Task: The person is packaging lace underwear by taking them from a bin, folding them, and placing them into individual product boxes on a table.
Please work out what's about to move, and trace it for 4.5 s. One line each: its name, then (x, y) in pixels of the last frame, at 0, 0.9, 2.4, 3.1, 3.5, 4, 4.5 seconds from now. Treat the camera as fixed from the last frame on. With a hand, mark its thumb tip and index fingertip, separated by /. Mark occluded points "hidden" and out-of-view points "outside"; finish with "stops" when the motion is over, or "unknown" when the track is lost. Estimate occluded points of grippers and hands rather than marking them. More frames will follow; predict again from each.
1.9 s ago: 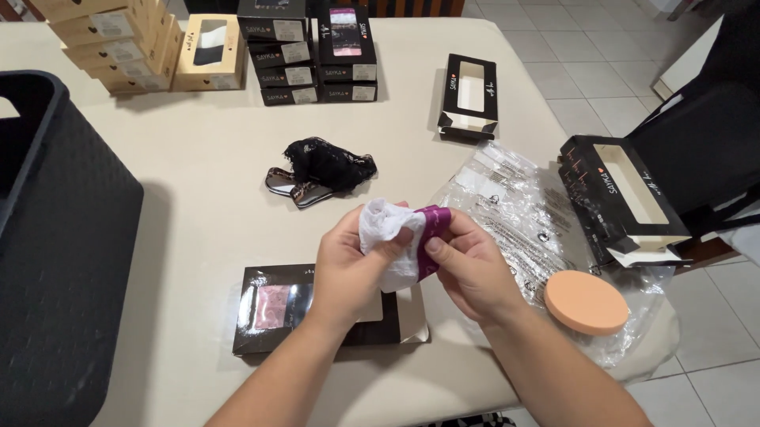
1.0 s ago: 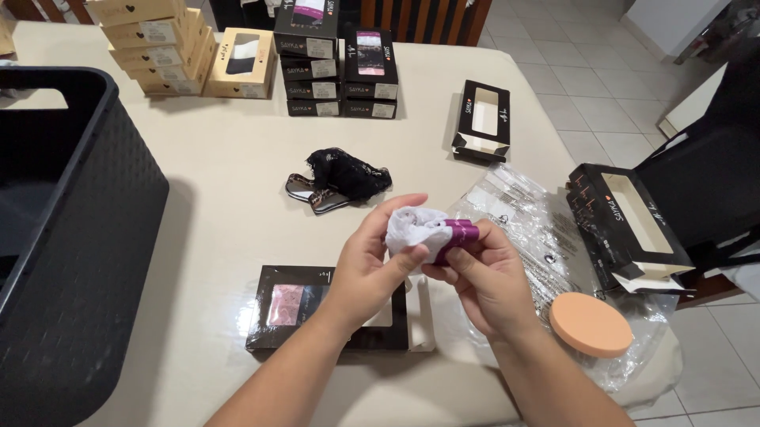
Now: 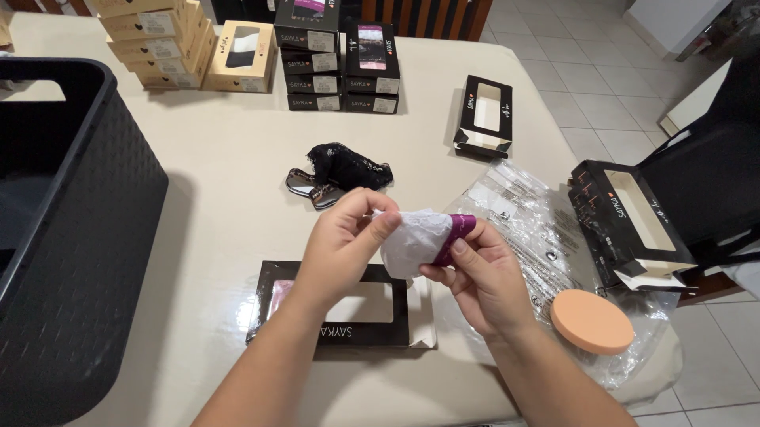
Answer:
white lace underwear with purple waistband: (425, 241) (438, 226) (378, 180) (371, 228) (379, 254) (385, 260) (387, 253)
black Sayka window box: (335, 306) (331, 308) (372, 260) (385, 241) (388, 232) (389, 229) (394, 232)
left hand: (400, 214)/(401, 216) (392, 366)/(418, 296) (374, 229)/(347, 197) (374, 249)/(359, 215) (382, 270)/(371, 235) (380, 270)/(389, 238) (381, 268)/(376, 229)
right hand: (455, 240)/(454, 236) (468, 234)/(470, 232) (430, 187)/(431, 178) (413, 238)/(407, 226) (418, 270)/(405, 249) (424, 270)/(409, 254) (423, 250)/(413, 239)

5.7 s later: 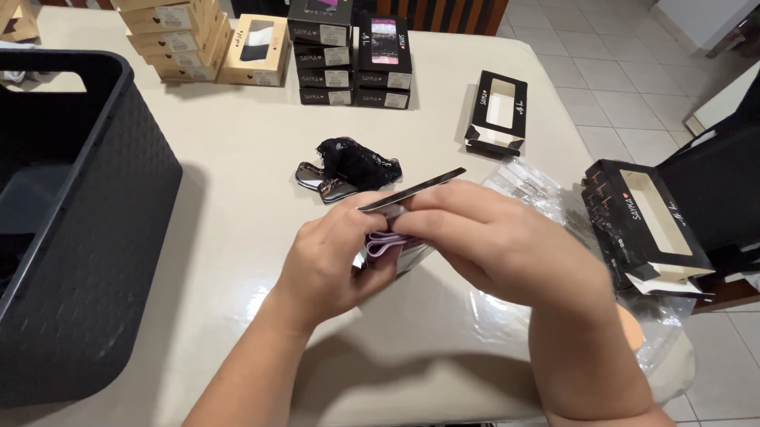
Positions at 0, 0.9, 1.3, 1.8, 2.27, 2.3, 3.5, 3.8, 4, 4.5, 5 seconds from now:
white lace underwear with purple waistband: (382, 242) (421, 254) (448, 220) (402, 239) (406, 251) (405, 252) (386, 263) (387, 264) (391, 266) (400, 263) (403, 252)
black Sayka window box: (401, 231) (429, 228) (421, 208) (375, 226) (382, 236) (382, 236) (381, 254) (382, 252) (381, 250) (400, 250) (387, 240)
left hand: (394, 244)/(386, 222) (419, 277)/(393, 180) (353, 230)/(362, 201) (325, 188)/(326, 155) (340, 198)/(340, 164) (342, 199)/(341, 164) (346, 202)/(351, 174) (345, 201)/(351, 172) (343, 199)/(349, 170) (360, 210)/(365, 175) (346, 199)/(347, 169)
right hand: (428, 237)/(398, 223) (462, 228)/(433, 225) (502, 203)/(475, 196) (418, 250)/(415, 228) (427, 262)/(423, 254) (429, 262)/(425, 255) (423, 297)/(399, 263) (421, 294)/(399, 259) (411, 279)/(398, 249) (416, 263)/(418, 255) (438, 256)/(435, 246)

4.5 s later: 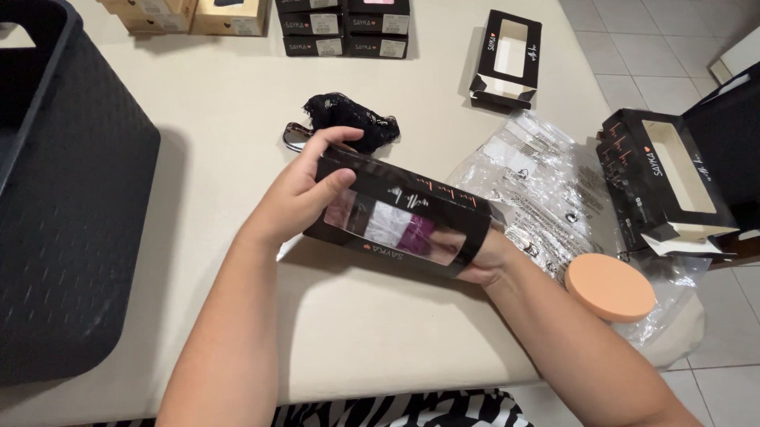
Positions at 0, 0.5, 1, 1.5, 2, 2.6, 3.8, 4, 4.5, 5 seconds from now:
white lace underwear with purple waistband: (398, 229) (403, 215) (390, 216) (401, 209) (399, 216) (408, 211) (401, 229) (403, 230) stops
black Sayka window box: (398, 215) (384, 204) (386, 206) (391, 202) (381, 207) (397, 196) (394, 210) (392, 213) stops
left hand: (351, 172)/(357, 132) (335, 160)/(336, 125) (338, 160)/(341, 125) (341, 164)/(343, 133) (329, 157)/(328, 127) (342, 166)/(344, 125) (337, 160)/(341, 124) (341, 161)/(344, 127) stops
right hand: (416, 228)/(417, 220) (440, 219)/(437, 209) (443, 206)/(418, 189) (449, 188)/(441, 181) (433, 228)/(429, 220) (438, 212)/(446, 214) (428, 236)/(425, 227) (429, 245)/(421, 229) (425, 249)/(417, 234) (415, 246)/(410, 221)

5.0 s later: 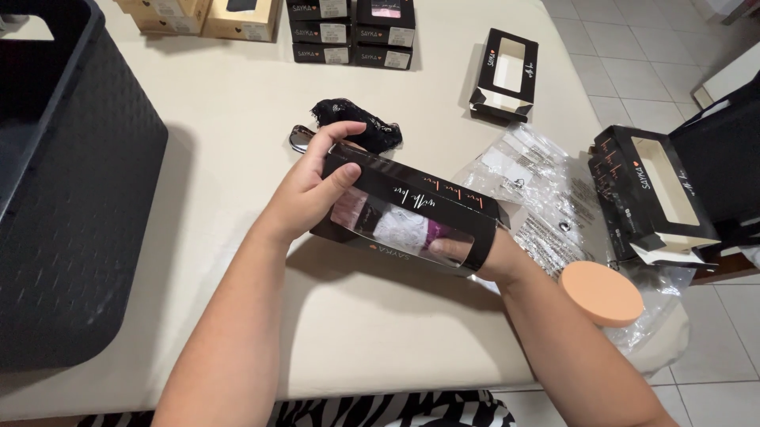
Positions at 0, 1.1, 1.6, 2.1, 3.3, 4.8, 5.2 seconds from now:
white lace underwear with purple waistband: (410, 231) (413, 222) (414, 225) (416, 217) (416, 220) (417, 196) (417, 195)
black Sayka window box: (404, 213) (410, 208) (411, 209) (418, 201) (411, 205) (409, 191) (410, 191)
left hand: (355, 161)/(359, 124) (358, 159)/(360, 125) (359, 158)/(362, 125) (363, 161)/(364, 124) (357, 155)/(358, 121) (344, 143)/(350, 120) (342, 142)/(347, 119)
right hand: (421, 242)/(416, 218) (425, 233)/(424, 207) (433, 235)/(436, 213) (438, 218)/(446, 204) (454, 230)/(440, 225) (489, 188)/(479, 161) (486, 187)/(479, 166)

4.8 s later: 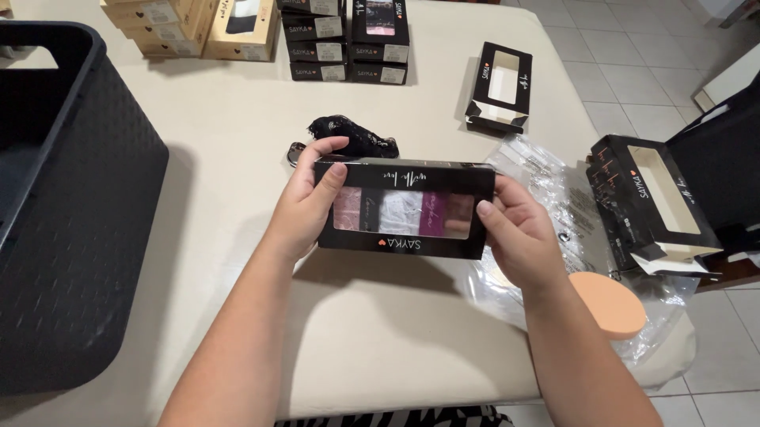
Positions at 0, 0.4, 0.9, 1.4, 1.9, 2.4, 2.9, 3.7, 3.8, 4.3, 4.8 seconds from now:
white lace underwear with purple waistband: (411, 213) (411, 212) (388, 216) (366, 261) stops
black Sayka window box: (404, 208) (405, 208) (376, 216) (351, 262) (353, 271) stops
black lace underwear with leopard waistband: (347, 138) (347, 138) (347, 138) (347, 138) (347, 138) (347, 138) (324, 142) (377, 150) (401, 143) (315, 113) (253, 92)
left hand: (338, 162)/(345, 139) (336, 161)/(341, 138) (327, 172)/(331, 162) (305, 208)/(297, 219) (351, 205)/(348, 173) (339, 192)/(318, 154) (309, 156)/(276, 105) (330, 152)/(341, 92) (331, 114)/(343, 43) outside outside
right hand: (484, 203)/(474, 176) (482, 202)/(474, 180) (466, 213)/(476, 194) (428, 251)/(429, 241) (395, 284)/(389, 264) (384, 300)/(378, 286) (397, 260)/(389, 241) (377, 159)/(376, 91) (412, 157)/(406, 77) (454, 160)/(442, 132) (512, 104)/(505, 87)

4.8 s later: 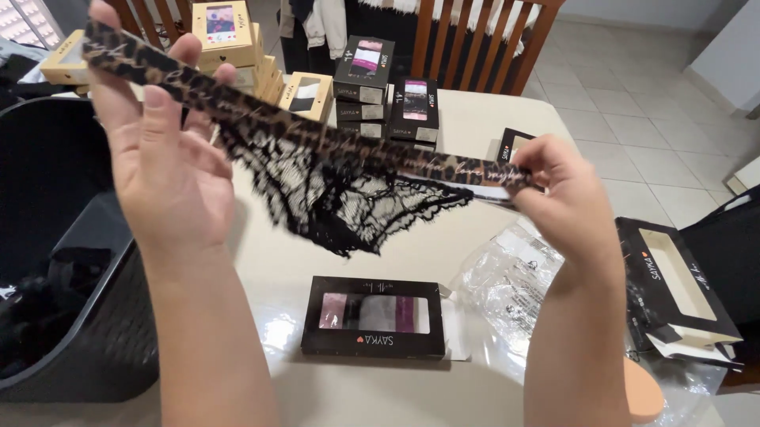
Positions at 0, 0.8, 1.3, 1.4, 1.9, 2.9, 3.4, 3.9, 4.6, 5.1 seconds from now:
black lace underwear with leopard waistband: (327, 178) (365, 202) (378, 202) (380, 203) (383, 193) (343, 205) (457, 275) (453, 256) (393, 279) (394, 265)
left hand: (152, 84)/(104, 24) (35, 216)/outside (129, 157)/(179, 122) (152, 147)/(191, 121) (139, 125)/(155, 99) (348, 196)/(368, 194) (397, 249)/(429, 239) (462, 257)/(453, 227) (416, 231)/(418, 229) (382, 240)/(372, 228)
right hand: (520, 191)/(514, 179) (621, 123)/(612, 102) (609, 149)/(631, 104) (613, 152)/(634, 105) (595, 131)/(625, 109) (414, 248)/(396, 188) (480, 215)/(467, 205) (519, 176)/(519, 163) (425, 241)/(432, 220) (455, 239)/(468, 241)

